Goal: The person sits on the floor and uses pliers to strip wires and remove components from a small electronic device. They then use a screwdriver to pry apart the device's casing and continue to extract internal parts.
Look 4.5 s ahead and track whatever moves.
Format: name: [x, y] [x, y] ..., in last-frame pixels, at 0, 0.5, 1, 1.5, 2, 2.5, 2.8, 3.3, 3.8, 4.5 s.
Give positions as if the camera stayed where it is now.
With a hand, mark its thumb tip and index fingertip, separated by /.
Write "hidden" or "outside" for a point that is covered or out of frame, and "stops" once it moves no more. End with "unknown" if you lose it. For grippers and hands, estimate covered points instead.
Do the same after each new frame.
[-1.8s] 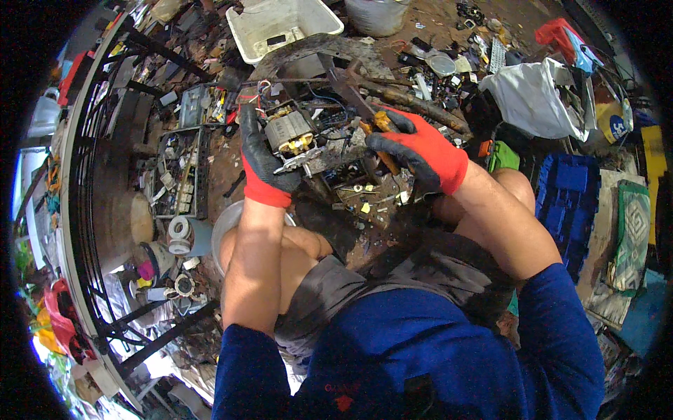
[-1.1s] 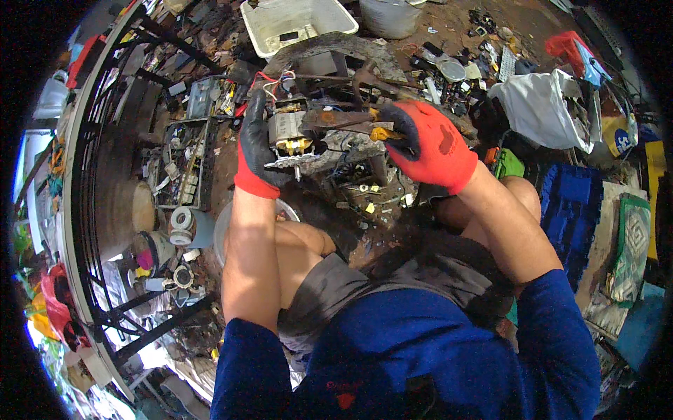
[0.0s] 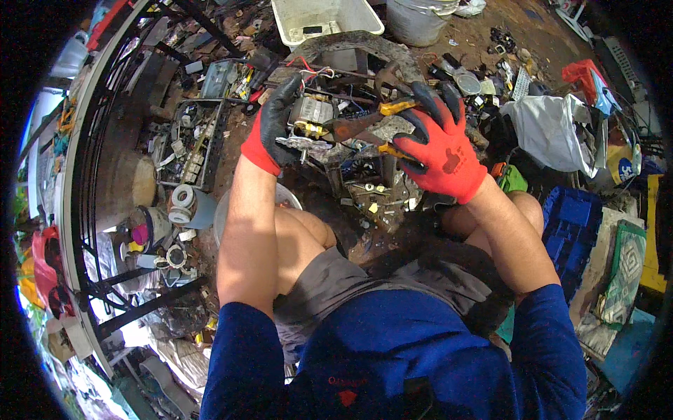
small electric motor with wires: [312, 118] [319, 115] [310, 108] [307, 103] [320, 93] [342, 102] [349, 120] [334, 126] [333, 136] [334, 119]
rusty snips with yellow handles: [368, 126] [377, 124] [401, 115] [394, 119] [390, 119] [402, 121] stops
left hand: [294, 77]/[322, 75] [299, 88]/[324, 81] [282, 80]/[312, 74] [272, 80]/[301, 74] [283, 84]/[298, 69] [306, 92]/[319, 75] [323, 99]/[345, 94] [316, 104]/[338, 101] [311, 122]/[299, 128] [322, 139]/[321, 100]
right hand: [409, 164]/[400, 142] [400, 168]/[396, 135] [405, 149]/[414, 114] [399, 152]/[405, 126] [392, 145]/[395, 111] [359, 154]/[362, 106] [346, 148]/[366, 107] [341, 154]/[361, 114] [349, 157]/[361, 133] [338, 135]/[352, 120]

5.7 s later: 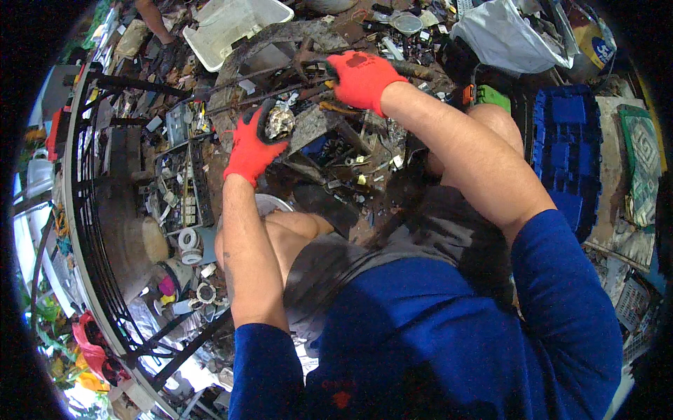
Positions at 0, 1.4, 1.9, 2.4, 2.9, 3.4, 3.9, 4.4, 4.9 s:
small electric motor with wires: [278, 121] [269, 123] [260, 125] [260, 140] [279, 126] [283, 137] [284, 133] stops
left hand: [283, 142]/[265, 103] [263, 142]/[256, 103] [258, 144]/[245, 110] [265, 159]/[249, 121] [280, 145]/[263, 107] [283, 157]/[273, 115] stops
right hand: [339, 84]/[338, 69] [464, 230]/[474, 210] [459, 296]/[456, 297] [501, 226]/[503, 219] [406, 158]/[396, 146] [349, 121]/[348, 115] [330, 110]/[332, 106] [335, 109]/[336, 108] [338, 107]/[339, 106]

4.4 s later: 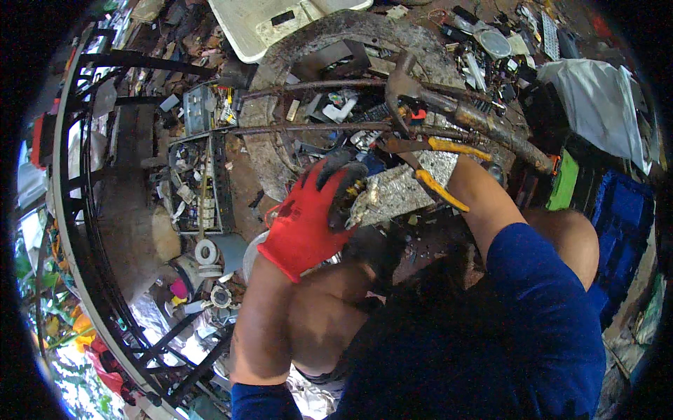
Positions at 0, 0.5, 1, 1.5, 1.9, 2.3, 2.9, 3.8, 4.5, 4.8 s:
small electric motor with wires: [354, 196] [357, 195] [358, 186] [384, 173] [354, 196] [367, 187] [359, 188] [364, 183] stops
long screwdriver with teal handle: hidden hidden hidden [474, 157] [486, 232] [459, 288] [449, 281] [448, 285] [455, 279] [454, 273]
left hand: [352, 229]/[344, 166] [353, 226]/[346, 166] [359, 221]/[347, 156] [396, 207]/[393, 146] [368, 225]/[348, 165] [373, 214]/[361, 154] [367, 209]/[357, 155] [367, 207]/[370, 156] stops
right hand: [397, 131]/[398, 128] [401, 129]/[401, 127] [414, 144]/[411, 143] [471, 154]/[465, 155] [485, 248]/[480, 230] [476, 312]/[475, 281] [467, 304]/[462, 278] [476, 296]/[469, 311] [482, 312]/[471, 306] [471, 308]/[475, 275]

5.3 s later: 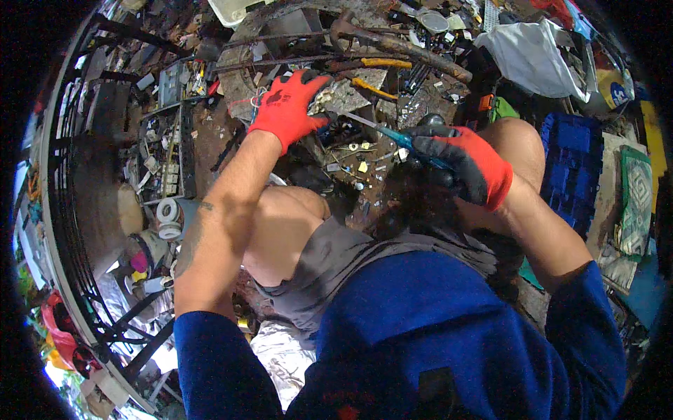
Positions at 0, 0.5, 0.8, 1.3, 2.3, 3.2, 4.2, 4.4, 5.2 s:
small electric motor with wires: [319, 101] [321, 97] [321, 96] [318, 98] [321, 95] [308, 85] hidden hidden hidden
long screwdriver with teal handle: [395, 135] [394, 122] [393, 117] [388, 111] [389, 113] [396, 110] [380, 114] [370, 115] [404, 107]
left hand: [320, 119]/[322, 77] [326, 114]/[325, 76] [325, 113]/[324, 75] [323, 111]/[321, 73] [327, 108]/[323, 71] [318, 98]/[317, 71] [231, 134]/[231, 118] [266, 164]/[260, 150] [313, 119]/[296, 95]
right hand: [421, 146]/[417, 160] [432, 150]/[416, 133] [440, 148]/[421, 126] [444, 137]/[427, 113] [443, 139]/[427, 111] [431, 138]/[426, 114] [404, 139]/[401, 118] [407, 137]/[402, 119] [425, 136]/[418, 115]

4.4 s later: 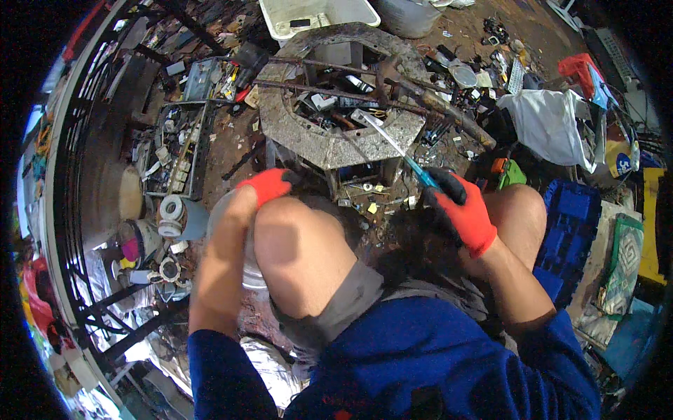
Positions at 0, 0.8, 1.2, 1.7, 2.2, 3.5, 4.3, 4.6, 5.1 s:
long screwdriver with teal handle: [414, 166] [445, 166] [443, 170] [440, 164] [431, 158] [413, 129] [445, 198] stops
left hand: [298, 179]/[294, 164] [350, 148]/[341, 121] [355, 153]/[359, 146] [344, 152]/[342, 141] [326, 173]/[311, 152] [378, 170]/[368, 119] [377, 161]/[371, 123] stops
right hand: [442, 195]/[441, 176] [458, 199]/[456, 177] [457, 199]/[455, 177] [455, 198]/[454, 177] [449, 197]/[446, 177] [414, 153]/[422, 143] [457, 225]/[452, 200] stops

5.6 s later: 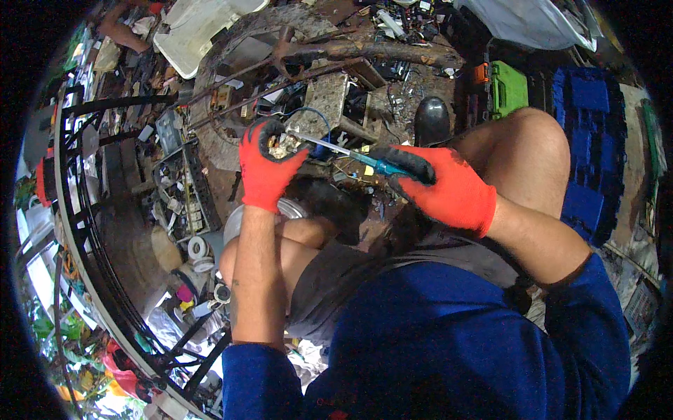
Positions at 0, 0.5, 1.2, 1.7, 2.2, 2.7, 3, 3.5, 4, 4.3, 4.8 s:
small electric motor with wires: [282, 143] [281, 144] [294, 141] [296, 139] [296, 138] [296, 136] [292, 131] [300, 134] [302, 133] [302, 135] [298, 129]
long screwdriver with teal handle: [362, 159] [362, 163] [373, 158] [369, 151] [372, 144] [372, 142] [361, 129] [376, 136] [377, 133] [385, 130] [374, 123]
left hand: [304, 151]/[278, 125] [304, 151]/[277, 124] [312, 153]/[290, 122] [314, 148]/[292, 120] [314, 143]/[289, 114] [314, 142]/[286, 112] [311, 140]/[284, 114] [318, 143]/[295, 114] [317, 142]/[295, 114] [317, 139]/[293, 115] [314, 135]/[287, 113]
right hand: [402, 183]/[385, 157] [402, 185]/[385, 161] [412, 185]/[399, 178] [403, 168]/[390, 160] [416, 162]/[405, 150] [410, 166]/[400, 132] [428, 147]/[409, 134] [440, 177]/[417, 161] [430, 153]/[416, 145] [428, 146]/[418, 124] [417, 136]/[392, 102]

